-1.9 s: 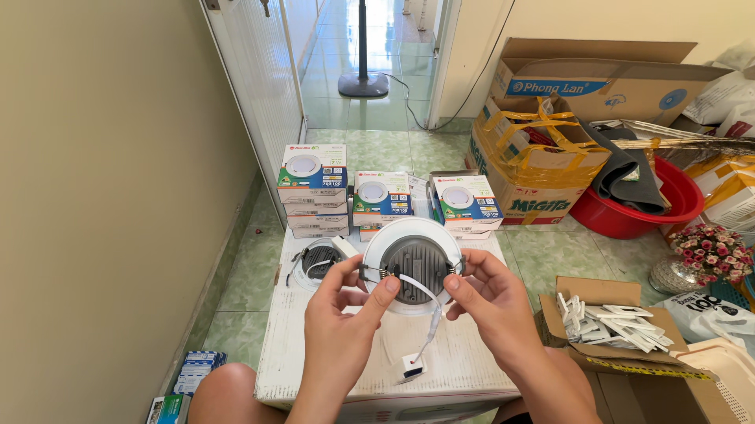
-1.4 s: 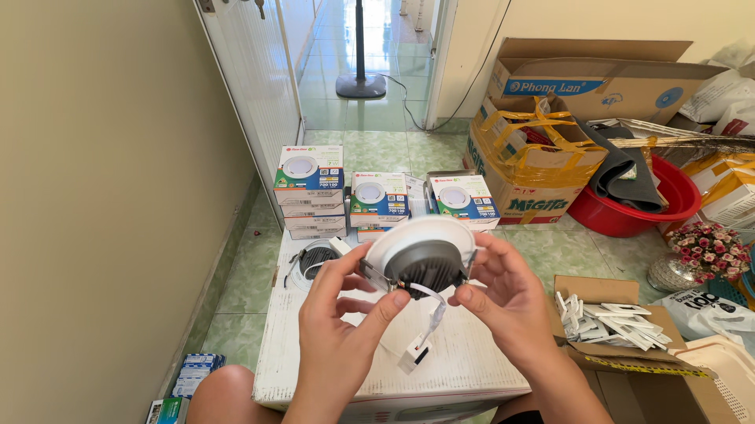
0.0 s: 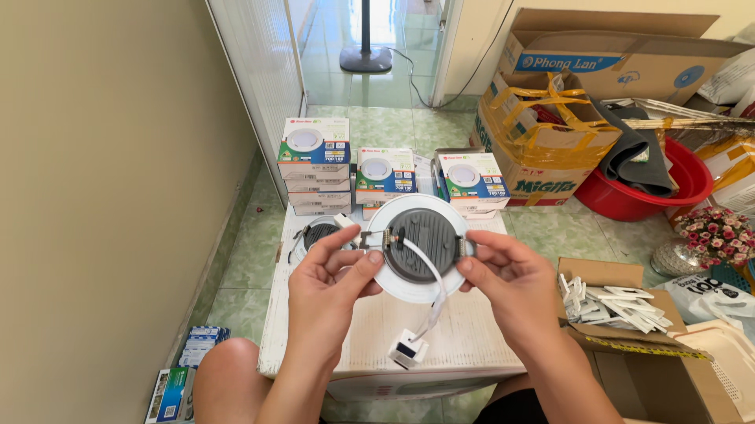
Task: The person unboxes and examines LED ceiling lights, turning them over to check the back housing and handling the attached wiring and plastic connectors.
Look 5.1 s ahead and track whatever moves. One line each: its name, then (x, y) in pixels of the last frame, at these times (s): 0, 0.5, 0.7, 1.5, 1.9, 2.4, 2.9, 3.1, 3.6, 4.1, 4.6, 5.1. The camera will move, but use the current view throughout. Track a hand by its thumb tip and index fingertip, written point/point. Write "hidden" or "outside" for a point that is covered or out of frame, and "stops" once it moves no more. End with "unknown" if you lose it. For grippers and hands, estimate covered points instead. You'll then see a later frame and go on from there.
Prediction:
round white LED downlight with grey back: (418, 247) (417, 247) (423, 247) (412, 255) (405, 253) (391, 266) (420, 246) (412, 231) (375, 293) stops
white LED driver with dark blue ends: (408, 350) (396, 343) (404, 348) (420, 342) (396, 342) (385, 357) (387, 351) (398, 380) (414, 323) (409, 309) (412, 306) (427, 314)
left hand: (375, 255)/(361, 228) (378, 259)/(365, 243) (404, 276)/(382, 245) (378, 284)/(356, 259) (362, 280)/(341, 258) (356, 286)/(347, 261) (421, 391)/(413, 318) (424, 401)/(423, 375) (403, 305)/(433, 285) (397, 298)/(422, 273) (400, 296)/(420, 271) (404, 306)/(427, 279)
right hand: (462, 267)/(471, 237) (455, 269)/(471, 228) (446, 267)/(459, 236) (448, 275)/(459, 250) (449, 278)/(463, 244) (435, 300)/(465, 277) (469, 272)/(500, 252) (453, 255)/(468, 223) (416, 298)/(407, 284) (424, 302)/(414, 307) (416, 345)/(427, 306) (421, 338)/(438, 330)

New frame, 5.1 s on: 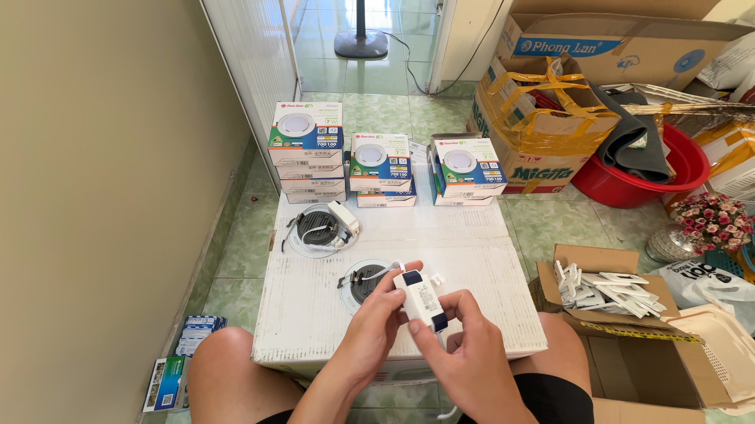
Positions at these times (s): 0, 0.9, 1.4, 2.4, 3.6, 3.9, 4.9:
left hand: (399, 293)/(422, 266) (406, 291)/(420, 272) (412, 292)/(417, 278) (406, 289)/(418, 276) (409, 294)/(423, 296) (410, 294)/(429, 288) (419, 304)/(422, 281)
right hand: (416, 325)/(434, 318) (443, 311)/(416, 323) (446, 312)/(400, 328) (443, 312)/(415, 318) (449, 321)/(410, 313) (439, 327)/(422, 319) (415, 344)/(433, 332)

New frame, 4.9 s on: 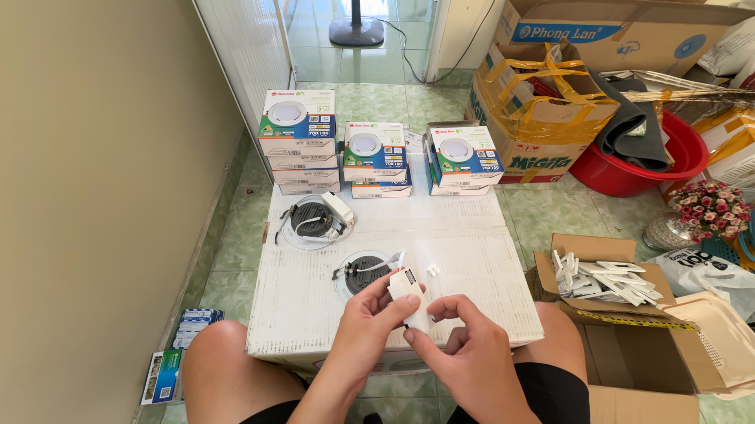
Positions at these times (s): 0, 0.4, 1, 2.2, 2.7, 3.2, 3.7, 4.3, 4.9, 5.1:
round white LED downlight with grey back: (366, 273) (366, 273) (366, 273) (366, 273) (366, 273) (366, 273) (373, 273) (371, 276) (376, 288) (377, 289)
white LED driver with dark blue ends: (408, 300) (410, 303) (419, 307) (427, 280) (381, 265) (365, 272) (324, 303) (343, 249) (347, 266) (348, 270)
left hand: (415, 297)/(418, 273) (401, 309)/(416, 271) (405, 335)/(415, 285) (423, 349)/(396, 292) (366, 275)/(378, 267) (347, 276)/(357, 262) (340, 311)/(316, 281) (352, 263)/(350, 234) (358, 273)/(367, 245) (370, 287)/(367, 247)
right hand: (411, 336)/(430, 325) (416, 338)/(435, 310) (441, 317)/(433, 286) (443, 278)/(428, 270) (403, 291)/(413, 286) (429, 310)/(430, 305) (402, 308)/(396, 283) (397, 284)/(393, 270) (404, 280)/(394, 272) (402, 281)/(395, 271)

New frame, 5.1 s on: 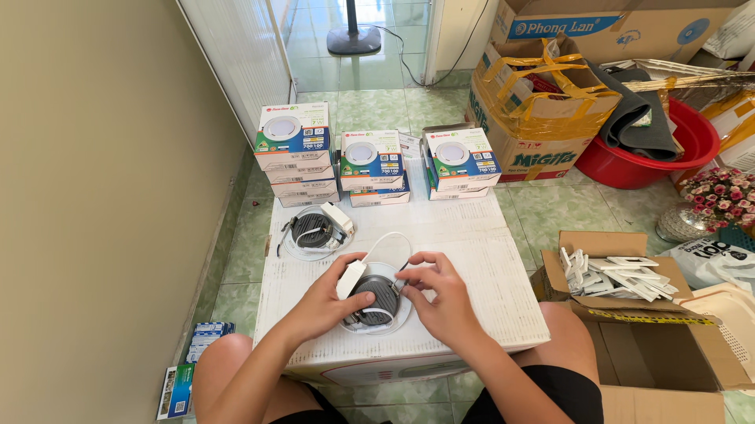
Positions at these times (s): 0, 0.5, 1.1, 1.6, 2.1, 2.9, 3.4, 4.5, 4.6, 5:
round white LED downlight with grey back: (375, 299) (393, 325) (392, 318) (379, 283) (400, 287) (425, 292) (502, 274) (554, 268) (529, 268) (405, 278)
white LED driver with dark blue ends: (350, 279) (360, 298) (356, 296) (338, 285) (368, 294) (387, 289) (464, 263) (514, 262) (491, 270) (375, 313)
white and blue downlight carton: (461, 155) (461, 155) (461, 155) (461, 155) (461, 155) (461, 155) (461, 155) (445, 223) (431, 250) (418, 359)
left hand: (373, 296)/(368, 255) (390, 317)/(377, 258) (383, 307)/(369, 257) (358, 280)/(342, 255) (385, 294)/(368, 262) (400, 276)/(403, 253) (456, 208)/(439, 201) (431, 243)/(414, 226) (414, 269)/(400, 245) (389, 363)/(392, 310)
right hand: (405, 287)/(397, 278) (409, 277)/(405, 267) (419, 281)/(403, 279) (415, 305)/(407, 269) (426, 302)/(427, 272) (448, 310)/(450, 281) (520, 291)/(524, 258) (577, 294)/(583, 258) (555, 296)/(562, 251) (436, 290)/(425, 240)

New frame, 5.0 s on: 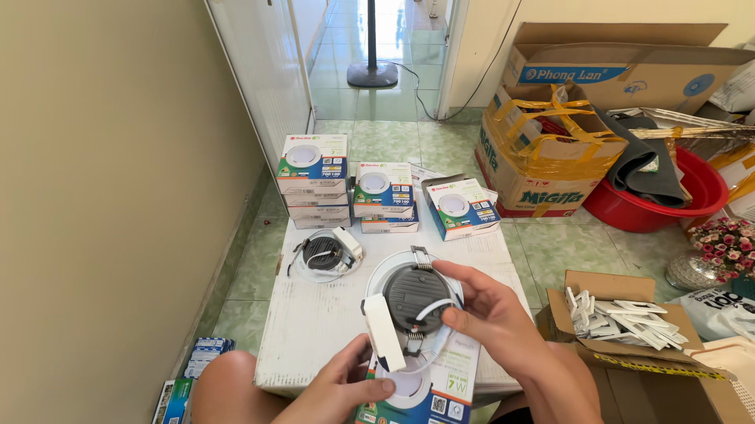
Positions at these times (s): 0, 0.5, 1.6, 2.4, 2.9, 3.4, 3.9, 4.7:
round white LED downlight with grey back: (414, 300) (412, 292) (433, 311) (422, 327) (413, 338) (409, 344) (404, 354) (404, 353)
white LED driver with dark blue ends: (382, 332) (378, 313) (387, 322) (378, 329) (373, 336) (370, 344) (372, 352) hidden
white and blue downlight carton: (421, 383) (421, 385) (412, 361) (409, 367) (405, 364) stops
left hand: (393, 384)/(398, 332) (413, 371)/(393, 313) (408, 362)/(380, 335) (392, 359)/(376, 325) (381, 363)/(375, 328) (378, 372)/(372, 330) (378, 369)/(378, 340) (374, 358)/(375, 346)
right hand: (443, 315)/(434, 266) (438, 308)/(443, 263) (459, 336)/(470, 292) (441, 355)/(453, 312) (456, 346)/(448, 336) (456, 348)/(447, 332) (444, 351)/(428, 338) (438, 382)/(424, 344)

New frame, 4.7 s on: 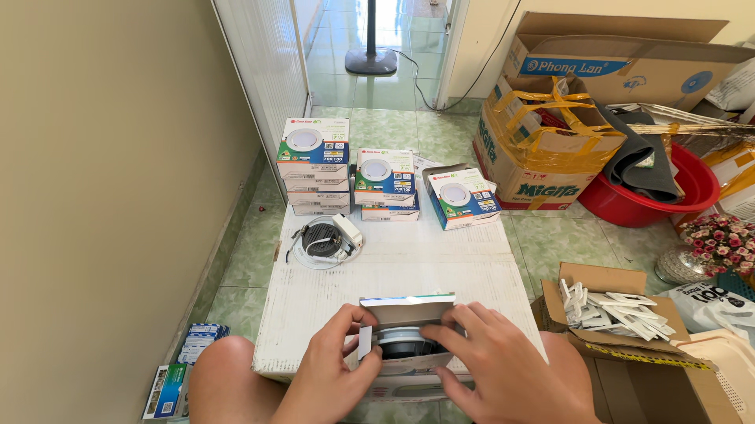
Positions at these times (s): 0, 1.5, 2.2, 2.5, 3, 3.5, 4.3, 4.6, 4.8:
round white LED downlight with grey back: (403, 343) (418, 297) hidden hidden hidden hidden hidden hidden hidden
white and blue downlight carton: (406, 351) (421, 306) stops
small white plastic wire connector: hidden (471, 289) (450, 303) (451, 298) (446, 302) (448, 301) (450, 301) (446, 301) (443, 303)
left hand: (373, 348)/(375, 335) (404, 318)/(374, 263) (445, 318)/(450, 285) (445, 317)/(443, 275) (444, 317)/(445, 290) (447, 321)/(436, 278) (445, 318)/(445, 289) stops
right hand: (439, 371)/(425, 334) (471, 305)/(474, 278) (465, 316)/(454, 285) (457, 316)/(456, 295) (467, 312)/(455, 288) (459, 317)/(454, 293) (457, 320)/(454, 306) (450, 319)/(454, 305) (448, 320)/(446, 300)

